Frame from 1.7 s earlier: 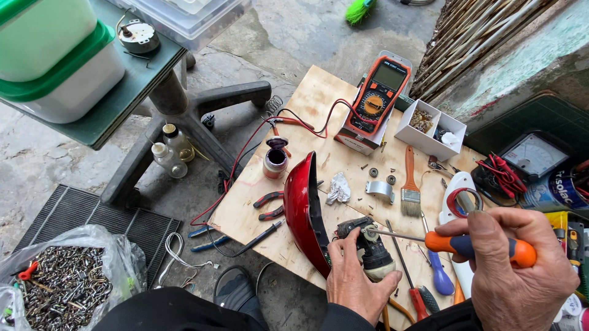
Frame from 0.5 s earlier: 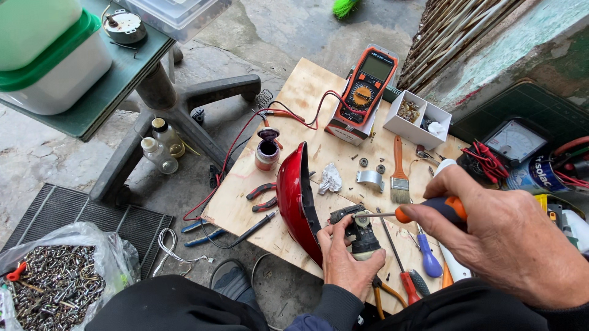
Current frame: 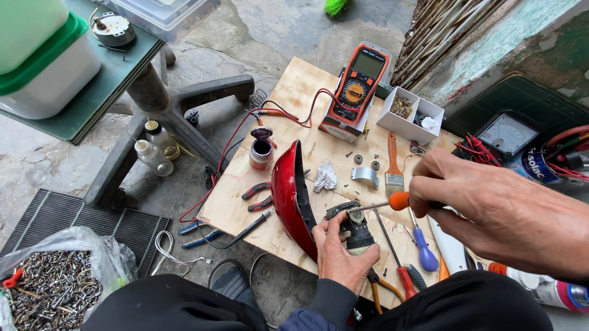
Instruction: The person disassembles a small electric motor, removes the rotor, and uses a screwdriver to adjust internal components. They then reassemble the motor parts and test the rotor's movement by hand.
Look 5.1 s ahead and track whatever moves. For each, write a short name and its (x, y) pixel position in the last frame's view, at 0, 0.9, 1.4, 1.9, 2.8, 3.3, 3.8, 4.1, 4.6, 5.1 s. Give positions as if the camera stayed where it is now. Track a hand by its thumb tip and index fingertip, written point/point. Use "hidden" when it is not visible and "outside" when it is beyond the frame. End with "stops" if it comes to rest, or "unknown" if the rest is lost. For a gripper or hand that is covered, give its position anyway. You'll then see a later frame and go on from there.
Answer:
orange and dark blue screwdriver: (403, 200) (411, 199) (411, 203) (418, 195) (446, 209) (484, 219) (485, 205) (480, 207) (457, 204) (455, 206)
black motor assembly with cream end cap: (356, 234) (363, 231) (369, 234) (369, 236) (369, 239) (375, 232) stops
left hand: (375, 245)/(348, 213) (383, 246)/(349, 203) (356, 219)/(358, 206) (358, 217)/(359, 208) (359, 216)/(358, 213) (359, 195)/(354, 195) (343, 167)/(342, 167) (369, 195)/(363, 180) (396, 250)/(368, 206) (392, 252)/(368, 208)
right hand: (431, 210)/(421, 216) (399, 193)/(413, 184) (416, 193)/(408, 180) (406, 193)/(411, 180) (446, 205)/(444, 190) (500, 217)/(503, 204) (494, 205)/(497, 190) (492, 197)/(503, 186) (471, 191)/(480, 183) (472, 193)/(484, 185)

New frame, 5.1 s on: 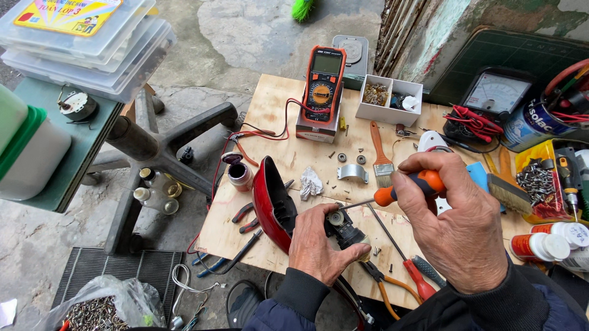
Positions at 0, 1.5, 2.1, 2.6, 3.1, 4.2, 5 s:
orange and dark blue screwdriver: (387, 195) (354, 188) (357, 189) (360, 196) (360, 198) (361, 218) (403, 221)
left hand: (366, 248)/(336, 208) (364, 254)/(332, 209) (360, 256)/(338, 205) (359, 259)/(337, 209) (360, 261)/(338, 208) (339, 214)/(339, 207) (338, 213)/(337, 213)
right hand: (401, 177)/(411, 167) (347, 193)/(356, 181) (368, 192)/(346, 166) (354, 182)/(370, 181) (378, 203)/(353, 177) (377, 219)/(358, 205) (422, 211)/(432, 198)

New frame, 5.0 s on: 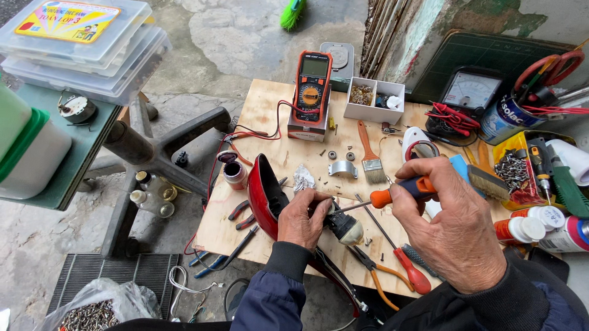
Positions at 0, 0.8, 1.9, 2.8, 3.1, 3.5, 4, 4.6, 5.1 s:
orange and dark blue screwdriver: (383, 198) (362, 208) (342, 195) (355, 200) (359, 202) (414, 195) (400, 220) stops
right hand: (399, 188)/(406, 175) (368, 214)/(361, 185) (335, 198)/(335, 188) (369, 204)/(340, 180) (363, 205)/(351, 191) (427, 212)/(420, 195) (355, 229)/(359, 216) (336, 213)/(335, 212) (333, 213)/(334, 210)

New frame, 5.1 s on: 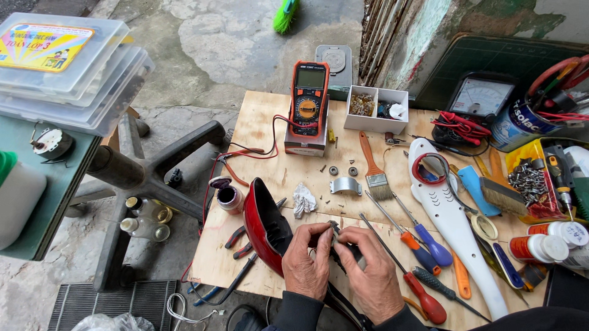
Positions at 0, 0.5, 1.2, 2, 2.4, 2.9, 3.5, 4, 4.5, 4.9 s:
left hand: (328, 231)/(329, 229) (327, 230)/(328, 227) (326, 229)/(327, 226) (325, 230)/(325, 225) (322, 223)/(321, 219) (315, 181)/(316, 182) (310, 175)/(313, 173) (310, 181)/(313, 179) (315, 196)/(318, 191) (316, 193)/(315, 193)
right hand: (339, 246)/(340, 243) (340, 249)/(337, 240) (349, 223)/(347, 223) (352, 207)/(351, 209) (344, 265)/(344, 235) stops

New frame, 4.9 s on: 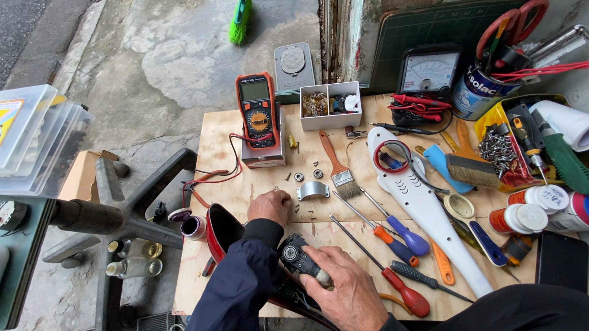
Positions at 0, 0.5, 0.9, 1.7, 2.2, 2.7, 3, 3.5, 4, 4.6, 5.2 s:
left hand: (288, 203)/(288, 202) (290, 203)/(287, 201) (264, 187)/(268, 180) (291, 278)/(280, 246) (290, 278)/(279, 247) (291, 278)/(280, 247) (277, 279)/(277, 261) (286, 259)/(289, 263) stops
right hand: (307, 278)/(304, 246) (306, 277)/(304, 246) (307, 277)/(305, 247) (303, 280)/(303, 251) (301, 282)/(303, 252) (301, 282)/(302, 252) (297, 285)/(299, 253) stops

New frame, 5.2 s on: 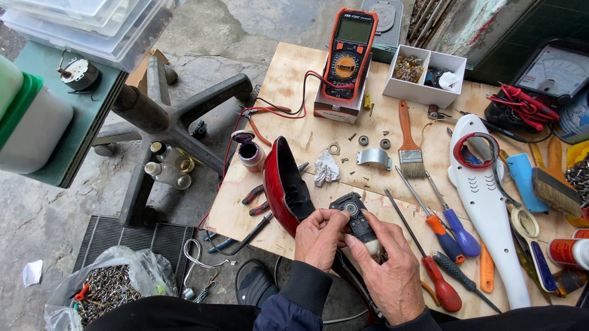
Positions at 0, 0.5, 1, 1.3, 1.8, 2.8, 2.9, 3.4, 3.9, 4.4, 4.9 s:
black motor assembly with cream end cap: (358, 222) (358, 222) (358, 229) (351, 229) stops
left hand: (346, 212)/(343, 219) (347, 214)/(342, 212) (350, 217)/(351, 209) stops
right hand: (350, 242)/(365, 212) (351, 242)/(365, 211) (381, 234)/(375, 193) (364, 231)/(358, 194) (360, 234)/(360, 199) stops

